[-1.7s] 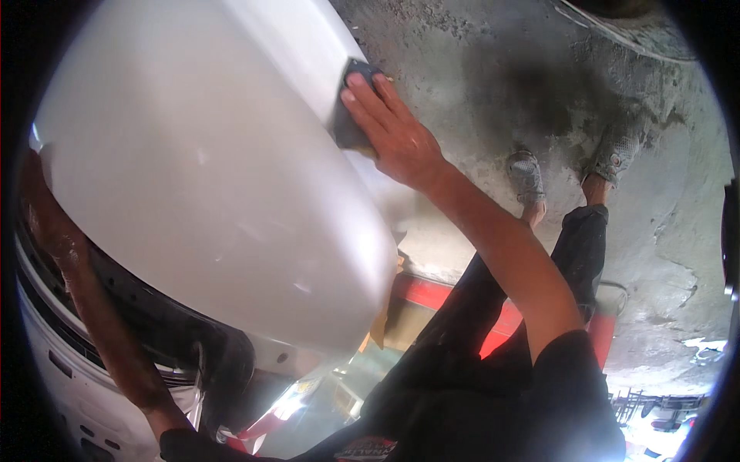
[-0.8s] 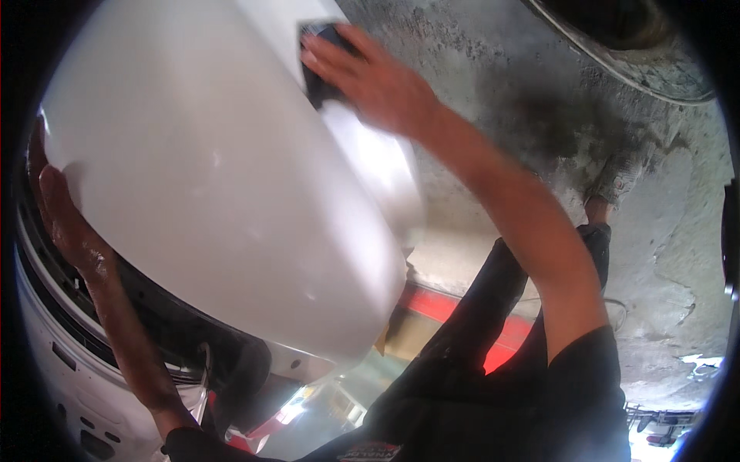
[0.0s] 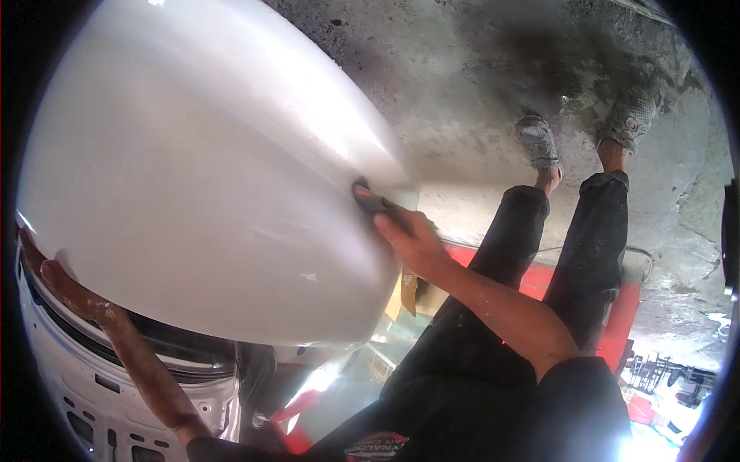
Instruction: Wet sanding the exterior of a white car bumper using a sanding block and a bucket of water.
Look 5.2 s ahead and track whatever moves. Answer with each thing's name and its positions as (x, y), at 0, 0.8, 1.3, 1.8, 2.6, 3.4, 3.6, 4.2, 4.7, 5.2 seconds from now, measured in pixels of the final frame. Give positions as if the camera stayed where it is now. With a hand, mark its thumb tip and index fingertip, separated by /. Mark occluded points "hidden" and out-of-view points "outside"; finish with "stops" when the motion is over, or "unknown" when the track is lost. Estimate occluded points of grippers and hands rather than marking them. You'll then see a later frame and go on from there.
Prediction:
yellow sanding block wrapped in dark sandpaper: (372, 200) (308, 158) (253, 114) (308, 115) (181, 16) outside (225, 26) outside outside outside
right hand: (370, 220)/(358, 194) (302, 193)/(291, 142) (244, 146)/(247, 104) (327, 138)/(284, 123) (209, 46)/(162, 31) (198, 16)/(160, 3) (242, 46)/(200, 26) (176, 7)/outside (180, 8)/outside (169, 16)/outside

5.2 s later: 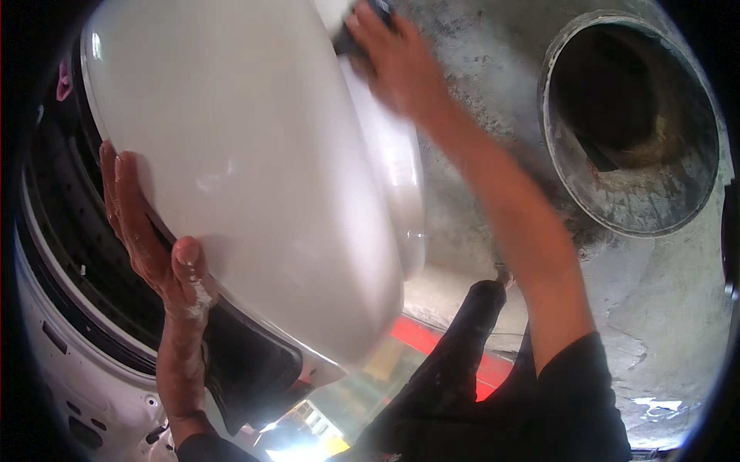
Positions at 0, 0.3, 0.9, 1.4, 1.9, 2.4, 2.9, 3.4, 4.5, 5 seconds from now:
yellow sanding block wrapped in dark sandpaper: (361, 31) (368, 18) outside (373, 36) (380, 51) (393, 115) (410, 153) (396, 101) (397, 137) (409, 212)
right hand: (354, 65)/(352, 21) (367, 50)/(353, 7) (347, 4)/outside (370, 81)/(365, 36) (377, 90)/(372, 43) (382, 142)/(384, 99) (392, 179)/(406, 143) (387, 114)/(396, 83) (399, 158)/(390, 126) (417, 226)/(398, 206)

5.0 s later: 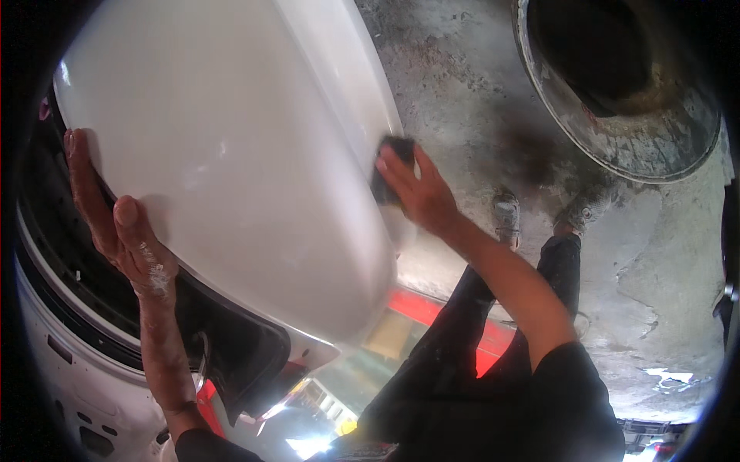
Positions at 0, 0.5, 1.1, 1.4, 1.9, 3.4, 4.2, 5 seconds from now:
yellow sanding block wrapped in dark sandpaper: (393, 169) (387, 178) (404, 221) (397, 230) (385, 215) (292, 122) (215, 249) (174, 207)
left hand: (127, 208)/(83, 137) (194, 199)/(129, 185) (197, 228)/(135, 200) (238, 231)/(207, 214) (221, 225)/(171, 205) (135, 177)/(80, 140) (104, 185)/(62, 155) (91, 203)/(58, 166)
right hand: (404, 185)/(380, 163) (389, 200)/(370, 179) (401, 246)/(392, 219) (397, 252)/(393, 225) (387, 230)/(375, 213) (280, 173)/(283, 101) (248, 272)/(177, 232) (187, 233)/(153, 164)

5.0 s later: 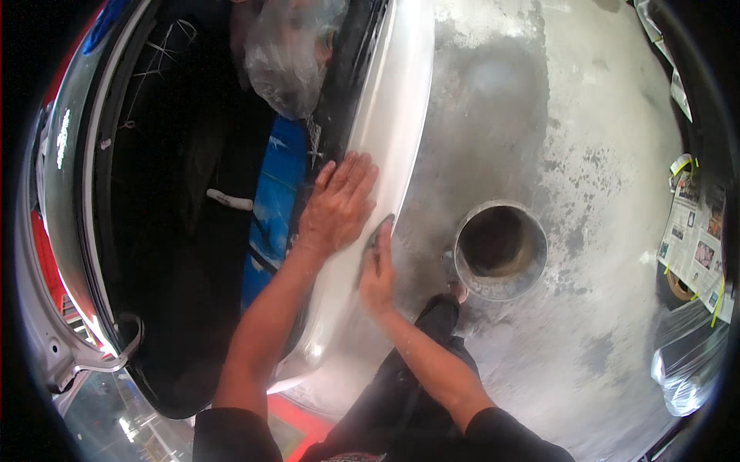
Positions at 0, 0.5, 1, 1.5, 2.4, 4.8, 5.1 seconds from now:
yellow sanding block wrapped in dark sandpaper: (379, 237) (391, 194) (415, 133) (497, 173) hidden (493, 110) (446, 84)
left hand: (368, 202)/(373, 168) (369, 201)/(372, 166) (380, 204)/(376, 170) (397, 237)/(404, 195) (419, 217)/(425, 185) (434, 106)/(436, 81) (443, 21)/(449, 5)
right hand: (369, 247)/(385, 219) (388, 195)/(403, 169) (406, 143)/(420, 121) (500, 176)/(497, 180) (508, 240)/(510, 234) (497, 109)/(480, 104) (444, 80)/(442, 81)

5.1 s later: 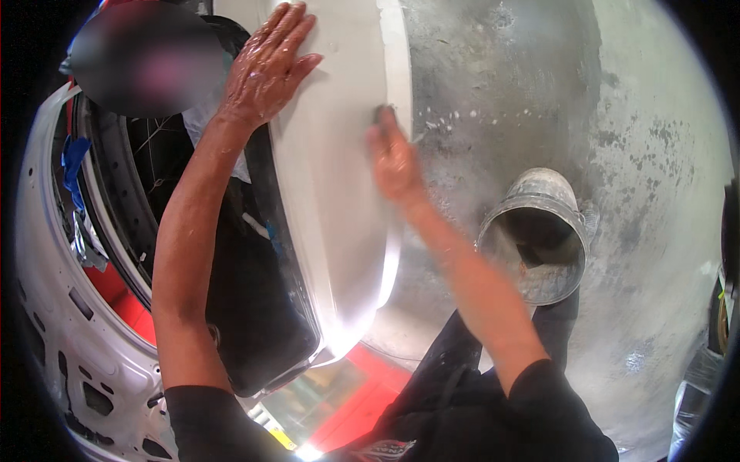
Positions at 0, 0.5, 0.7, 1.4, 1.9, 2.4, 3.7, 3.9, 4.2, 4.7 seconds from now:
yellow sanding block wrapped in dark sandpaper: (382, 122) (370, 45) (377, 102) (383, 73) (402, 123) (402, 96) (399, 141) (393, 78) (392, 135) (392, 142)
left hand: (317, 56)/(318, 17) (315, 51)/(305, 12) stops
right hand: (367, 131)/(383, 111) (345, 56)/(364, 37) (354, 116)/(376, 90) (381, 77)/(384, 67) (393, 142)/(389, 119) (394, 116)/(389, 91) (400, 136)/(384, 149) (392, 75)/(378, 89) (389, 131)/(386, 126) (390, 144)/(381, 143)

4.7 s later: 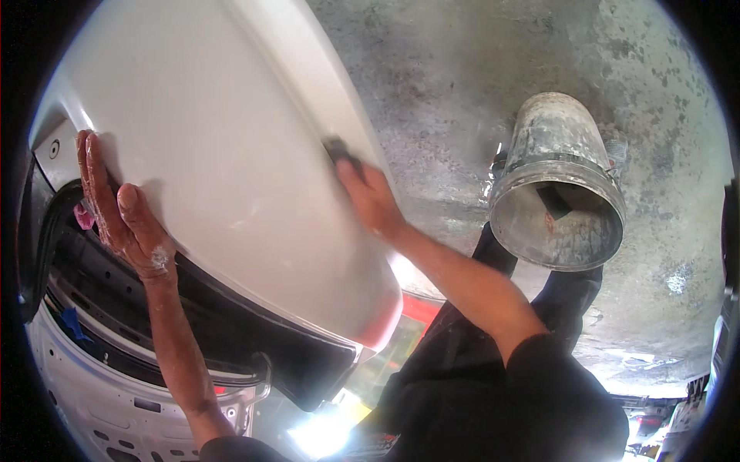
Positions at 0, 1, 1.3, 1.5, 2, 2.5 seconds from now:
yellow sanding block wrapped in dark sandpaper: (341, 156) (362, 156) (331, 111) (322, 94) (288, 43) (286, 20)
right hand: (337, 165)/(329, 160) (370, 173)/(347, 160) (336, 135)/(310, 114) (331, 118)/(302, 101) (303, 74)/(276, 53) (293, 50)/(267, 25)

